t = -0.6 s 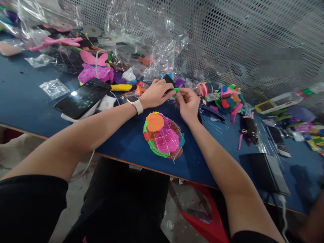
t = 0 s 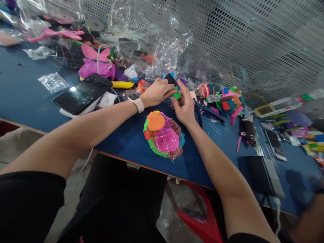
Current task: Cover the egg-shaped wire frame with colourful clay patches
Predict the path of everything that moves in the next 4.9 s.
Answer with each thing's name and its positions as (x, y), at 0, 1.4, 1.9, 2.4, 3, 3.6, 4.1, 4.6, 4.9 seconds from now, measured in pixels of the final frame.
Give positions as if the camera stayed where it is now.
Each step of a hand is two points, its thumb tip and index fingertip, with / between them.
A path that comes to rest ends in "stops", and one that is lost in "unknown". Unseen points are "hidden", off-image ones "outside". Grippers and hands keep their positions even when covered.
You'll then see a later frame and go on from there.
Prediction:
right hand: (170, 96)/(171, 84) (178, 94)/(179, 88) (180, 93)/(180, 89) (178, 94)/(176, 90) (174, 96)/(176, 88) (181, 92)/(176, 89) (176, 94)/(173, 93) (179, 92)/(175, 92) (177, 93)/(173, 95)

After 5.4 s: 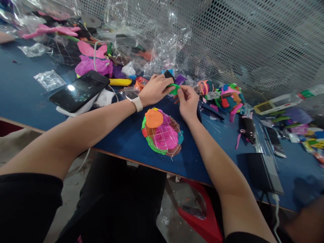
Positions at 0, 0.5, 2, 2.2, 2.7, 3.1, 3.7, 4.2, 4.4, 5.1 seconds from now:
green clay patch: (174, 89) (174, 92) (171, 95) (173, 92) (174, 93) (178, 90) (177, 92) (176, 90) (176, 90) (178, 106)
left hand: (173, 88)/(171, 89) (174, 88)/(171, 92) (175, 89)/(170, 93) (175, 92)/(171, 94) (175, 94)/(170, 95) (173, 94)/(170, 94) (173, 99)/(169, 97) (172, 97)/(167, 97) (171, 98)/(166, 97) (166, 94)/(164, 96)
right hand: (178, 89)/(175, 88) (178, 89)/(176, 88) (175, 91)/(174, 90) (178, 90)/(175, 90) (178, 90)/(176, 88) (176, 92)/(175, 85) (175, 93)/(176, 89) (175, 90)/(176, 88) (176, 90)/(175, 88) (177, 104)/(177, 96)

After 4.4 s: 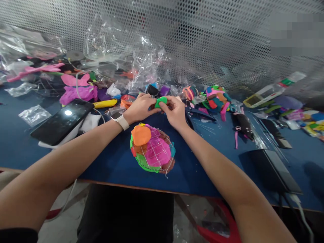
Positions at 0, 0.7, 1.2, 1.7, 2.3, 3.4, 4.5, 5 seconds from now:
green clay patch: (161, 102) (161, 119) (157, 124) (178, 111) (171, 115) (146, 140) (146, 133) (146, 133)
egg-shaped wire frame with colourful clay: (153, 148) (153, 148) (153, 145) (159, 130) (156, 125) (151, 126) (148, 121) (150, 121)
left hand: (159, 109)/(154, 109) (151, 108)/(150, 110) (144, 138)/(138, 142) (160, 119)/(159, 116) (153, 110)/(159, 112) (139, 105)/(149, 111) (136, 101)/(145, 106) (136, 100)/(147, 105)
right hand: (158, 103)/(160, 100) (159, 118)/(159, 109) (155, 120)/(158, 110) (181, 109)/(179, 101) (174, 113)/(176, 105) (146, 136)/(146, 129) (145, 136)/(144, 121) (142, 139)/(139, 123)

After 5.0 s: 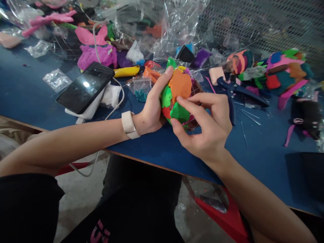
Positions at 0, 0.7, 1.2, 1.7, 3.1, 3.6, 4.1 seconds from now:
green clay patch: (179, 113) (176, 107) (177, 110) (181, 113) (182, 113) (184, 113) (185, 111)
egg-shaped wire frame with colourful clay: (180, 99) (179, 91) (182, 87) (184, 91) (185, 93) (185, 93) hidden
left hand: (168, 67)/(183, 74) (165, 55)/(178, 70) (171, 53)/(183, 77) (177, 60)/(185, 79) (183, 55)/(188, 80) (186, 58)/(186, 79) unknown
right hand: (172, 120)/(174, 99) (188, 107)/(189, 100) (182, 109)/(181, 102) (189, 96)/(182, 110) (175, 112)/(170, 108) (169, 123)/(172, 107) (168, 117)/(179, 118)

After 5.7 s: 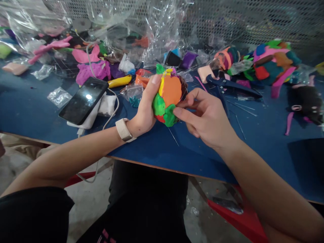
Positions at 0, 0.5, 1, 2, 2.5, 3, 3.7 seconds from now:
green clay patch: (170, 115) (171, 117) (172, 118) (171, 119) (173, 122) (171, 117) (169, 115)
egg-shaped wire frame with colourful clay: (170, 97) (171, 97) (173, 99) (176, 103) (177, 105) (175, 105) (173, 104)
left hand: (155, 68)/(169, 84) (153, 67)/(169, 87) (155, 96)/(168, 64) (159, 84)/(178, 65) (164, 102)/(187, 70) (161, 92)/(188, 72) (163, 84)/(184, 77)
right hand: (168, 112)/(189, 105) (169, 107)/(183, 106) (172, 109)/(187, 105) (165, 118)/(190, 104) (163, 115)/(191, 106) (159, 123)/(186, 103) (159, 134)/(182, 108)

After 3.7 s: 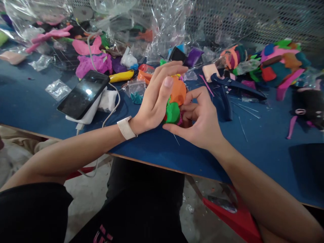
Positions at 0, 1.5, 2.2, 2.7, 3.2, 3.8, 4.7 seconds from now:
green clay patch: (172, 113) (169, 104) (164, 102) (170, 106) (170, 108) (170, 110) (171, 110)
left hand: (168, 80)/(190, 73) (157, 69)/(177, 86) (157, 67)/(184, 82) (165, 66)/(183, 91) (165, 72)/(187, 90) (167, 77)/(187, 86) (165, 69)/(178, 91)
right hand: (161, 132)/(185, 106) (157, 123)/(180, 116) (170, 112)/(169, 114) (157, 119)/(189, 122) (161, 121)/(194, 126) (164, 122)/(194, 132) (159, 129)/(190, 122)

